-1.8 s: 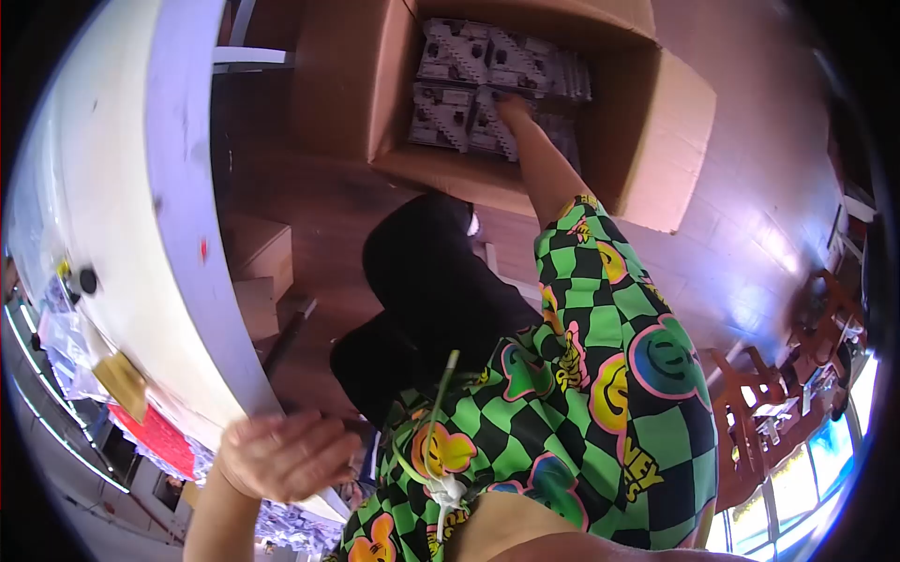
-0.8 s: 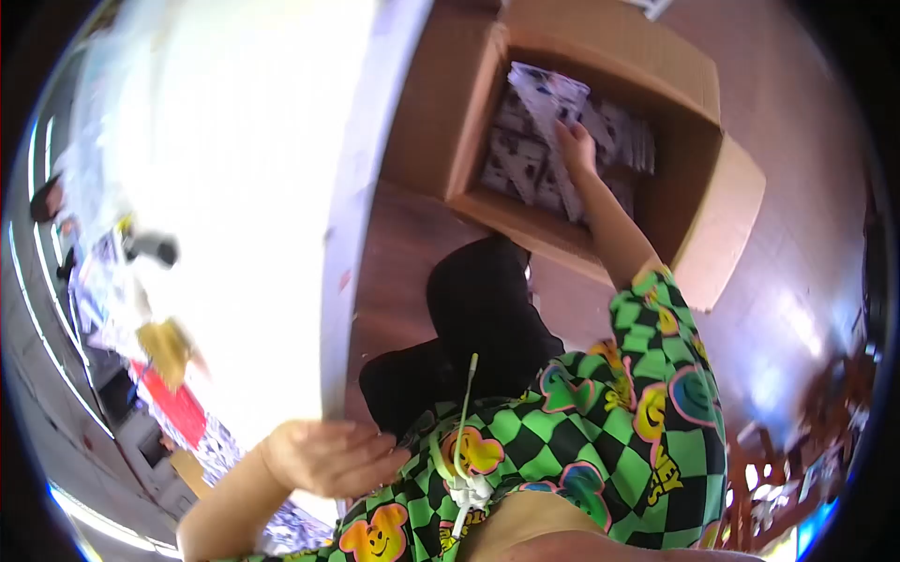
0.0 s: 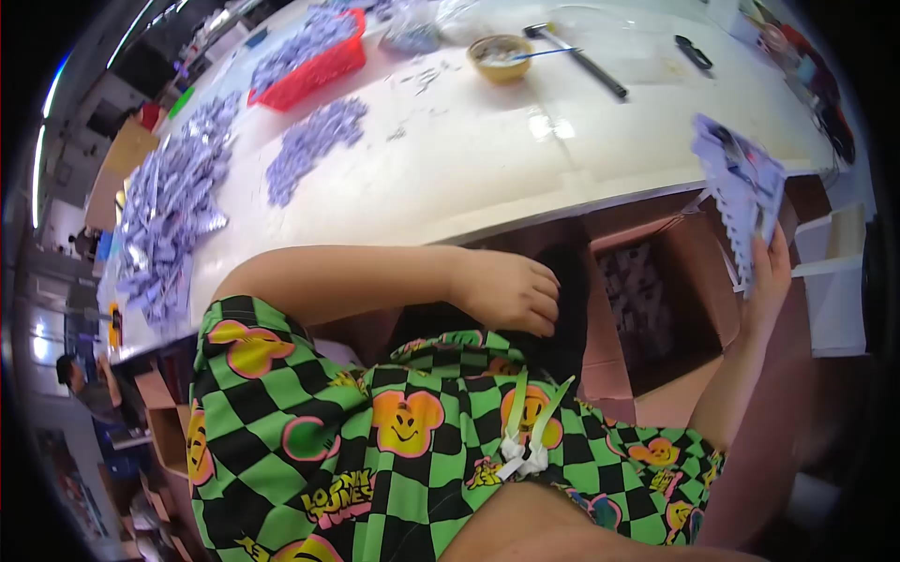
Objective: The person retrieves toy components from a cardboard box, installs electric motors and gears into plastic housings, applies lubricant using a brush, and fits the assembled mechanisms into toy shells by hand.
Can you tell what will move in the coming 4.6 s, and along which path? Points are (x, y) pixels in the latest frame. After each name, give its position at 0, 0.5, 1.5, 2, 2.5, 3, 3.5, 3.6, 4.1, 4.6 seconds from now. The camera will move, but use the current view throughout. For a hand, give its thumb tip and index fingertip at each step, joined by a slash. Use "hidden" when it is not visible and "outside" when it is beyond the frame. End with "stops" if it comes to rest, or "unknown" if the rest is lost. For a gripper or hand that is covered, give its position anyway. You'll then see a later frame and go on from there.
triangular serrated plastic toy shell: (740, 180) (491, 152) (518, 175) stops
small electric motor with blue cap: (717, 132) (477, 149) (494, 169) (494, 169) (494, 169) (494, 169) (483, 160) (482, 162) (479, 159) (434, 156)
left hand: (531, 331)/(545, 328) (421, 132)/(427, 110) (456, 151)/(463, 144) (461, 166)/(468, 159) (451, 163)/(461, 156) (449, 157)/(460, 149) (480, 164)/(481, 143) (479, 174)/(476, 153) (470, 163)/(480, 146) (439, 163)/(440, 144)
right hand: (756, 236)/(763, 213) (543, 139)/(533, 139) (503, 158)/(504, 150) (501, 155)/(504, 149) (492, 158)/(485, 151) (487, 140)/(487, 140) (507, 110)/(509, 105) (510, 108)/(512, 103) (504, 105)/(507, 102) (504, 134)/(504, 129)

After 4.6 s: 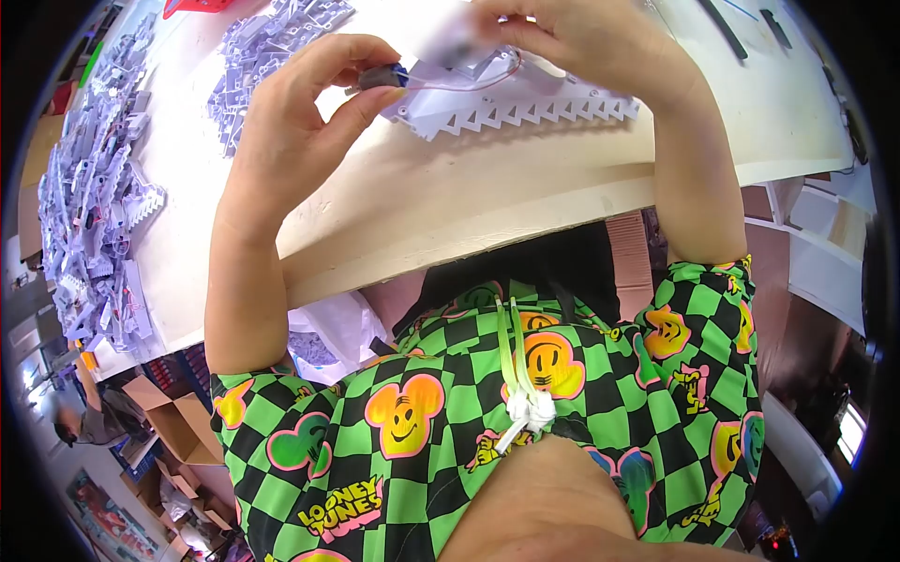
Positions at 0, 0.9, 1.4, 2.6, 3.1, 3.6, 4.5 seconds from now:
small electric motor with blue cap: (382, 77) (403, 44) (367, 20) (383, 44) (397, 50) (400, 59) (403, 53)
left hand: (393, 89)/(391, 59) (393, 57)/(397, 25) (346, 30)/(360, 3) (333, 37)/(366, 20) (347, 47)/(384, 19) (387, 57)/(402, 36) (381, 46)/(404, 26)
right hand: (494, 41)/(493, 33) (456, 26)/(452, 20) outside/(477, 7) (432, 58)/(441, 26) (449, 52)/(447, 38) (455, 39)/(448, 30) (441, 52)/(430, 40)

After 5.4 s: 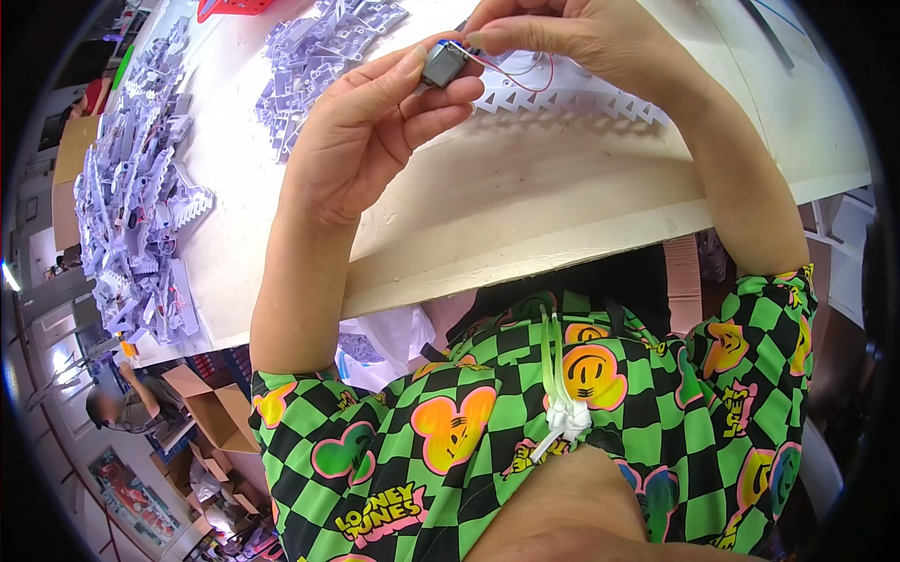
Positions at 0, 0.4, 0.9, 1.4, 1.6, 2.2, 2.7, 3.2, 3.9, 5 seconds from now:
small electric motor with blue cap: (444, 65) (448, 69) (451, 69) (439, 55) (448, 49) outside (468, 168) (468, 47) (472, 76) (460, 107)
small lavender plastic gearbox housing: hidden hidden hidden hidden hidden hidden (324, 76) (405, 120) (432, 113) (444, 128)
left hand: (399, 60)/(451, 38) (406, 59)/(460, 41) (409, 53)/(464, 41) (421, 64)/(421, 19) (415, 60)/(417, 24) (474, 123)/(475, 83) (344, 86)/(314, 55) (365, 99)/(387, 58) (439, 138)/(429, 95) (445, 148)/(451, 99)
right hand: (477, 39)/(470, 42) (473, 48)/(470, 52) (471, 49)/(469, 47) (472, 59)/(455, 26) (461, 79)/(426, 30) outside (484, 172)/(468, 152) (481, 55)/(477, 44) (484, 84)/(481, 66) (500, 99)/(489, 73)

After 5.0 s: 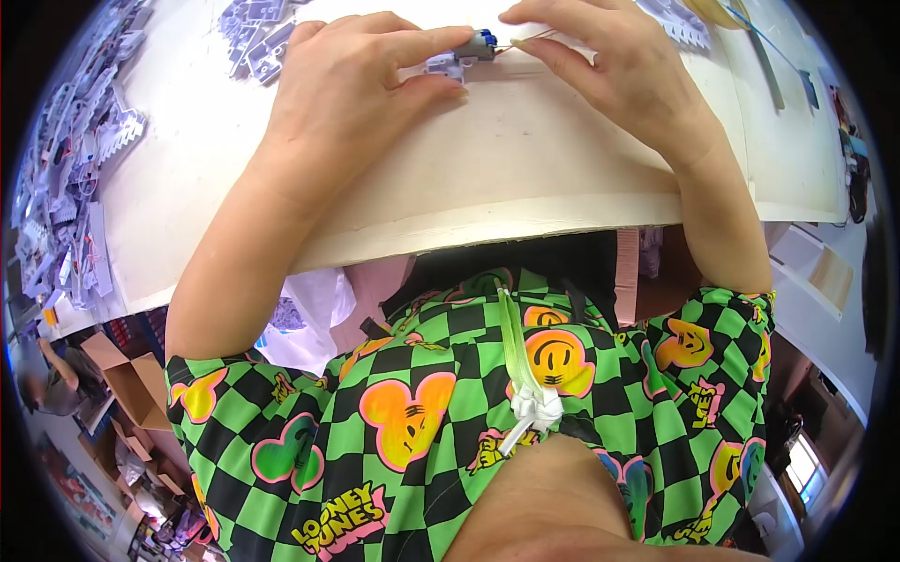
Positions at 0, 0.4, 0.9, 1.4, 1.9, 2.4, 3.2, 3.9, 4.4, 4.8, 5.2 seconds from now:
small electric motor with blue cap: (475, 46) (484, 48) (491, 48) (481, 44) (482, 47) (496, 41) (499, 29) (497, 18) stops
small lavender plastic gearbox housing: (447, 66) (447, 68) (449, 68) (445, 64) (449, 63) (455, 57) (454, 45) (457, 35) stops
left hand: (439, 89)/(465, 37) (447, 96)/(468, 38) (443, 92)/(467, 36) (440, 95)/(447, 28) (449, 97)/(454, 23) (443, 86)/(459, 33) (447, 72)/(460, 25) (446, 64)/(455, 20) stops
right hand: (527, 50)/(524, 21) (526, 54)/(528, 41) (510, 55)/(511, 35) (495, 54)/(495, 34) (499, 50)/(494, 36) (535, 22)/(538, 9) (547, 26)/(550, 33) (572, 14)/(582, 25) (563, 12)/(576, 28) (561, 7)/(549, 9) outside/(541, 1)

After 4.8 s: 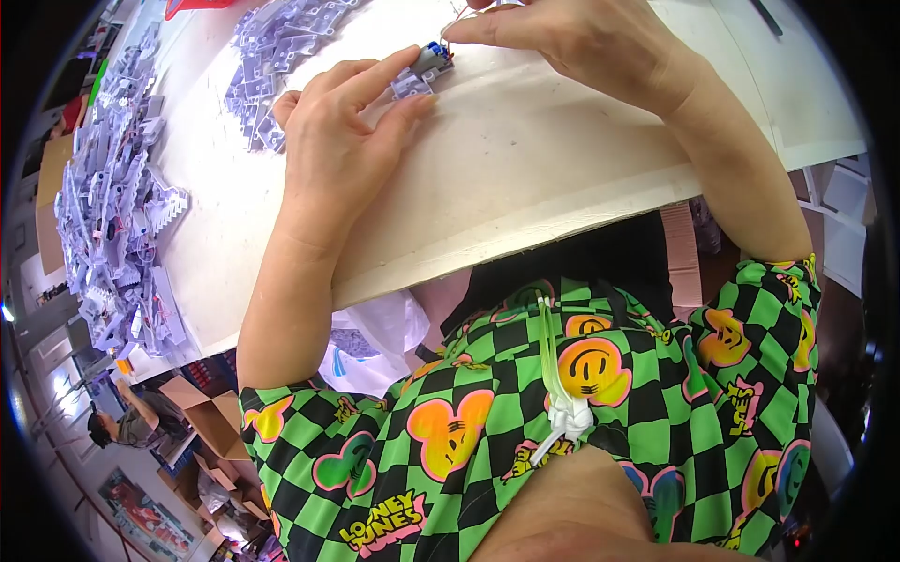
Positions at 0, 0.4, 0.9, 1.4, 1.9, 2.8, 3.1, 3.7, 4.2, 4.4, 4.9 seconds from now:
small electric motor with blue cap: (432, 59) (434, 60) (433, 59) (436, 61) (429, 54) (449, 70) (373, 80) stops
small lavender plastic gearbox housing: (412, 83) (414, 84) (415, 84) (415, 85) (411, 79) (431, 95) (357, 110) stops
left hand: (422, 106)/(412, 62) (424, 107)/(416, 65) (423, 101)/(421, 59) (426, 102)/(424, 59) (423, 98)/(416, 49) (334, 27)/outside outside outside (421, 9)/outside (401, 41)/outside (433, 135)/(405, 81)
right hand: (495, 24)/(487, 30) (481, 18)/(484, 20) (474, 27)/(485, 26) (478, 49)/(468, 38) (512, 22)/(484, 16) (501, 91)/(461, 101) (533, 203)/(519, 201) (506, 149)/(483, 149) outside (425, 28)/(415, 21) (468, 67)/(464, 62)

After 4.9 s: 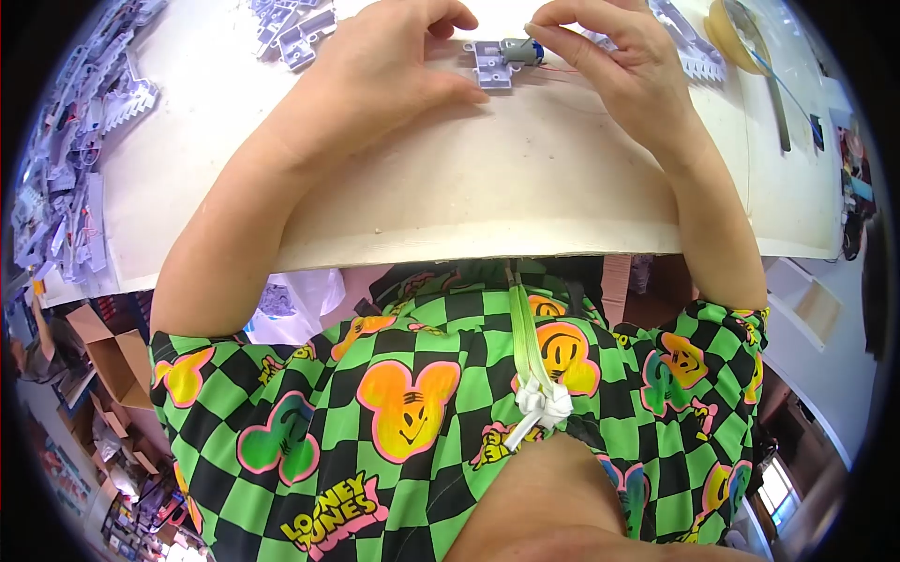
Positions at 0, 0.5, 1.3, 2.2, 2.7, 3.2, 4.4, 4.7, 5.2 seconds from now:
small lavender plastic gearbox housing: (492, 65) (501, 57) (505, 42) (485, 60) stops
left hand: (474, 87)/(463, 26) (490, 79)/(467, 34) (497, 60)/(464, 29) outside (420, 14)/outside outside unknown
right hand: (543, 39)/(542, 33) (523, 53)/(522, 41) (517, 37)/(510, 28) (685, 116)/(635, 79) (696, 164)/(671, 123) (782, 155)/(805, 87) outside outside outside

